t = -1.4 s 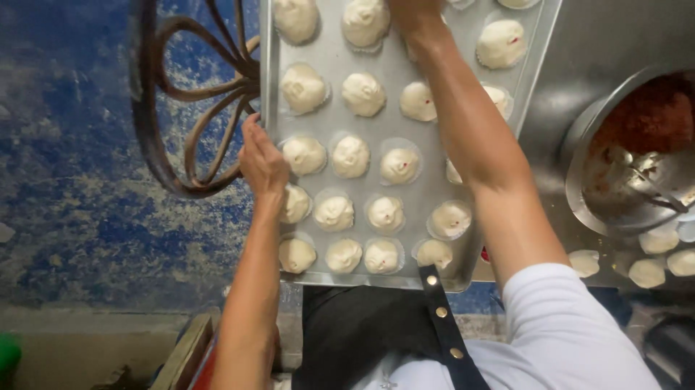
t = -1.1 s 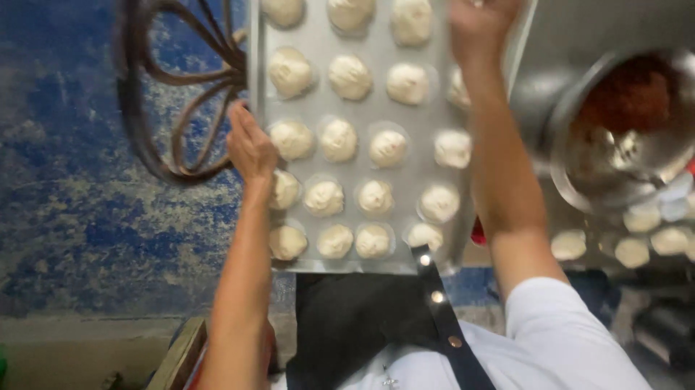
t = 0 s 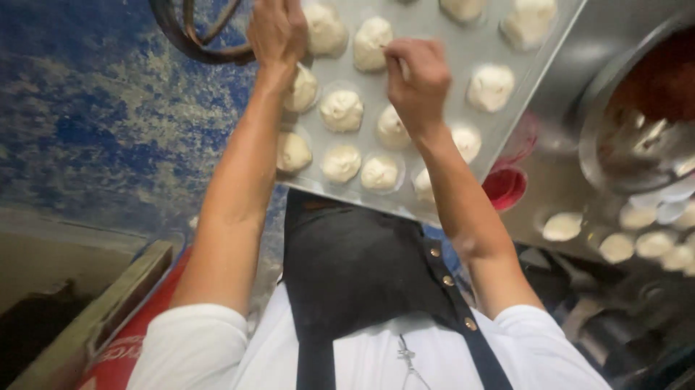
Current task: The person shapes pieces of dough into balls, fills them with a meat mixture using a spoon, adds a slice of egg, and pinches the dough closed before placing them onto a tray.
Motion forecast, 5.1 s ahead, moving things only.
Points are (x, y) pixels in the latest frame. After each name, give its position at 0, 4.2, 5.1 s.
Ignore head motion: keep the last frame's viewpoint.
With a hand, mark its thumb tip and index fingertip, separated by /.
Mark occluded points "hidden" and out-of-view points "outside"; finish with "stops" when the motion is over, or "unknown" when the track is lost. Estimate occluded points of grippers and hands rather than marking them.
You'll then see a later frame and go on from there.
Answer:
metal baking tray of buns: (418, 60) (384, 9) (384, 43)

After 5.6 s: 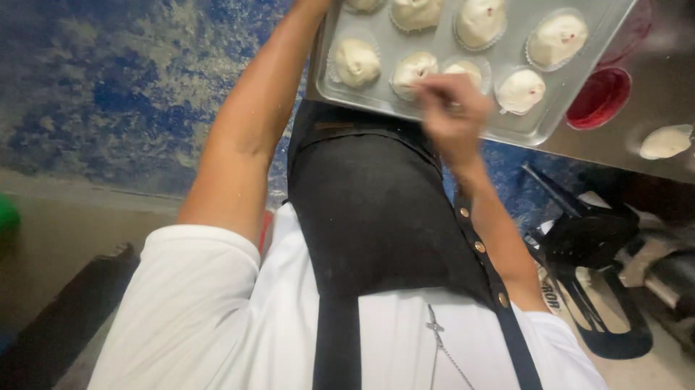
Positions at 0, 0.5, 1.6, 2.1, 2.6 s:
red-tipped toothpick: (421, 83) (420, 65) hidden hidden hidden
right hand: (427, 89)/(432, 86) (431, 77)/(431, 73) (516, 122)/(522, 103) (544, 125)/(558, 82) outside

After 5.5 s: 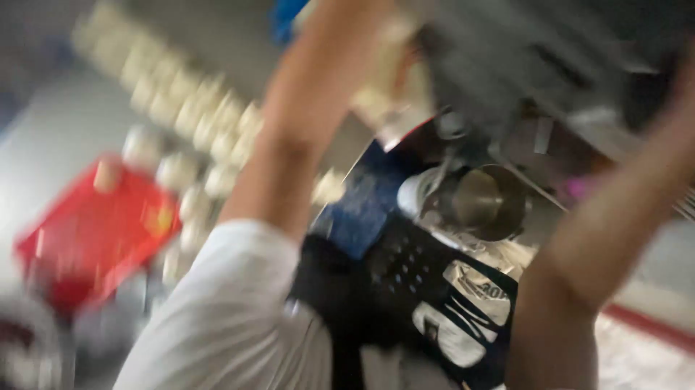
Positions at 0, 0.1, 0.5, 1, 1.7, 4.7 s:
filled bun in paper liner: (259, 251) (259, 251) (259, 251) (259, 251) (256, 235) (188, 307)
filled bun in paper liner: (236, 223) (236, 223) (236, 223) (236, 223) (236, 223) (238, 243)
right hand: outside (658, 73)/(658, 65) (360, 184)/(357, 176) (307, 198)/(300, 174) (289, 227)/(269, 200) unknown

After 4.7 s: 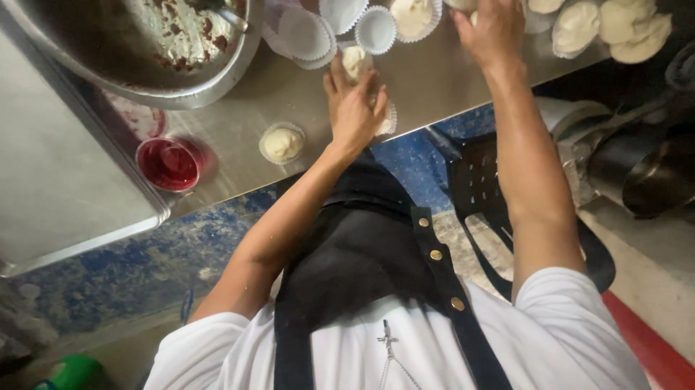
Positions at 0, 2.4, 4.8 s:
left hand: (384, 92)/(375, 68) (369, 204)/(373, 186) unknown

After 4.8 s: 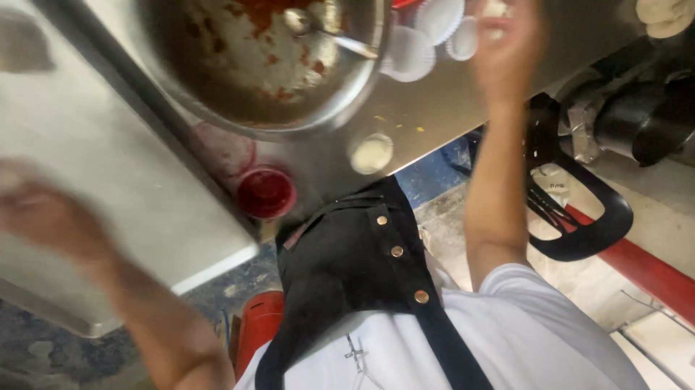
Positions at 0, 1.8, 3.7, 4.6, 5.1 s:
right hand: (464, 34)/outside (59, 216)/outside (483, 10)/outside (35, 241)/outside (93, 225)/(9, 208)

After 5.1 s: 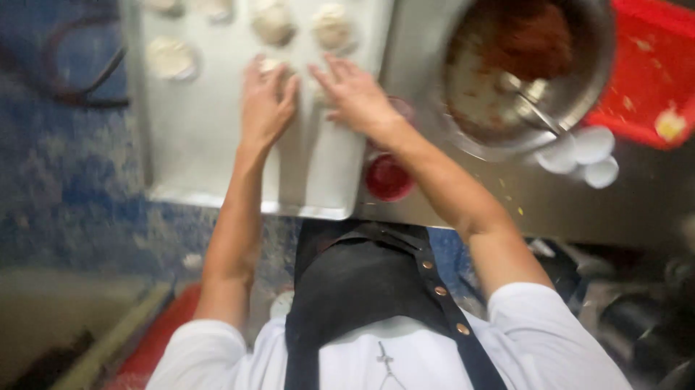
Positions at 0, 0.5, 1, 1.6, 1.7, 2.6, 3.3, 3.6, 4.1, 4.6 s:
lump of dough: hidden hidden hidden outside outside (678, 278) outside stops
lump of dough: hidden hidden outside outside outside outside outside outside (694, 237) (694, 237)
left hand: (293, 84)/(284, 68) (415, 105)/(392, 77) outside/(682, 273) outside outside (622, 228)/(604, 213) (642, 225)/(644, 190) (670, 249)/(670, 209) (668, 251)/(663, 215) (590, 214)/(570, 190)
right hand: (331, 118)/(312, 65) (573, 188)/(605, 159) (664, 262)/(689, 254) (662, 271)/(665, 255) (643, 235)/(662, 218) (624, 262)/(639, 253) (688, 239)/outside (684, 243)/outside outside outside

